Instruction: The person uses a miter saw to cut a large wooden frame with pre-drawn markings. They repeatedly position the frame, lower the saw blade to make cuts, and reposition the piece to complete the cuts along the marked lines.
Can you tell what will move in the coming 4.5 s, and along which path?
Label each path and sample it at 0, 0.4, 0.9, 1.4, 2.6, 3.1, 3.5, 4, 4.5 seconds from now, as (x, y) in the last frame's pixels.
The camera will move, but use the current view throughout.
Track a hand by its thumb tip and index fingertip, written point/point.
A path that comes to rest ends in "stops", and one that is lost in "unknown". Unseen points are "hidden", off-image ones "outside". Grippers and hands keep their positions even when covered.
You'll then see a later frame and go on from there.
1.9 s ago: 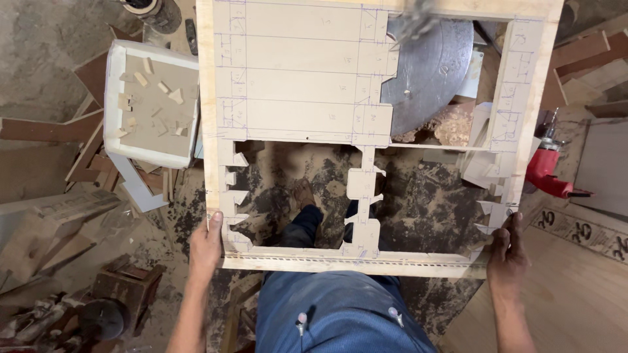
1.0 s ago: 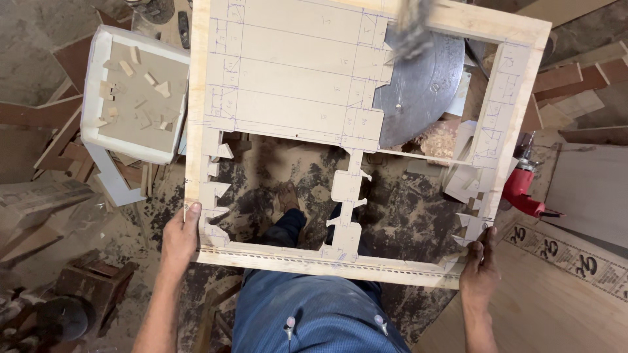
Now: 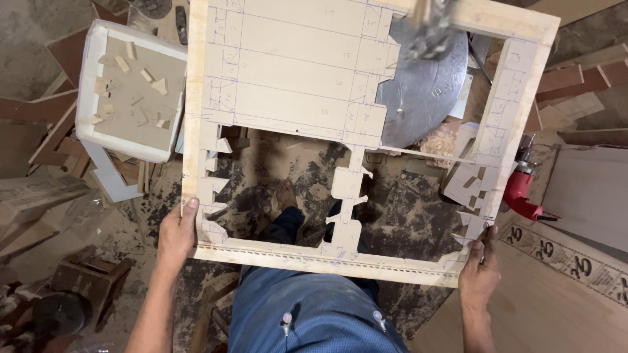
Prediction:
large wooden frame with marked cut-out panel: (357, 127) (359, 127) (358, 123) (362, 132) (355, 111) (330, 109) (347, 96) (286, 110) (273, 62)
small pale wood offcut: hidden hidden hidden hidden (430, 72) (144, 156) hidden hidden hidden
left hand: (194, 200)/(194, 203) (194, 200)/(196, 202) (196, 201)/(198, 204) (205, 215)/(209, 217) (206, 204)/(215, 207) (208, 193)/(216, 199) (186, 173)/(190, 176) (100, 112)/(38, 90) (210, 234)/(213, 227)
right hand: (477, 243)/(494, 228) (480, 241)/(496, 227) (483, 239)/(499, 223) (457, 165)/(468, 154) (420, 87)/(428, 81) (158, 160)/(160, 140) (338, 170)/(333, 166) (494, 109)/(508, 80) (442, 112)/(465, 95)

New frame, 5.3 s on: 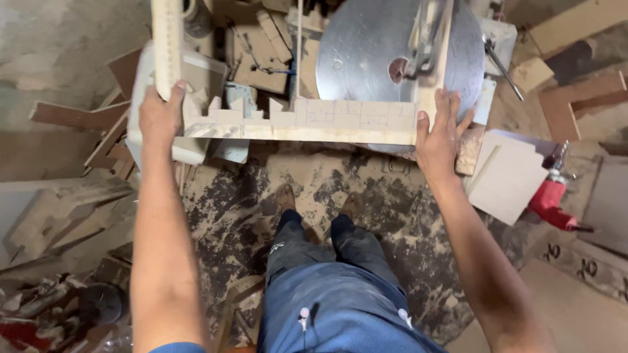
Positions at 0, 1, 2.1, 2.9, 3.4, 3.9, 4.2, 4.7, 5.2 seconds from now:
large wooden frame with marked cut-out panel: (299, 113) (307, 92) stops
left hand: (181, 80)/(168, 86) (187, 32)/(176, 43) (186, 34)/(177, 41) (186, 34)/(177, 42) (184, 35)/(177, 41) (186, 33)/(179, 39) (186, 38)/(178, 45) (179, 45)/(173, 51) (186, 37)/(179, 45)
right hand: (420, 114)/(440, 91) (424, 95)/(445, 76) (427, 91)/(440, 80) (428, 97)/(450, 85) (431, 95)/(451, 76) (428, 91)/(451, 76) (429, 92)/(448, 76) (429, 93)/(452, 75) (430, 91)/(443, 81)

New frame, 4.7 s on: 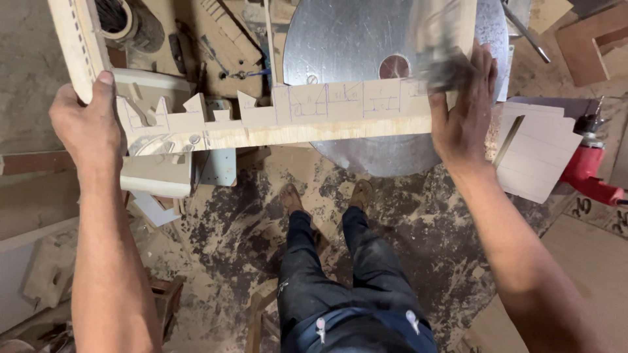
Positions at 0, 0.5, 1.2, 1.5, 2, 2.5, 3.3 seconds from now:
large wooden frame with marked cut-out panel: (283, 115) (284, 108) (285, 107) (283, 108) (281, 101) (283, 104) (284, 107)
left hand: (105, 81)/(102, 87) (110, 68)/(108, 77) (110, 63)/(106, 72) (107, 62)/(102, 70) (104, 58)/(100, 68) (107, 57)/(101, 66) (107, 90)/(106, 93)
right hand: (436, 87)/(465, 51) (437, 80)/(453, 61) (436, 83)/(455, 60) (429, 90)/(460, 59) (431, 71)/(442, 61) (437, 76)/(463, 46) (478, 52)/(484, 20)

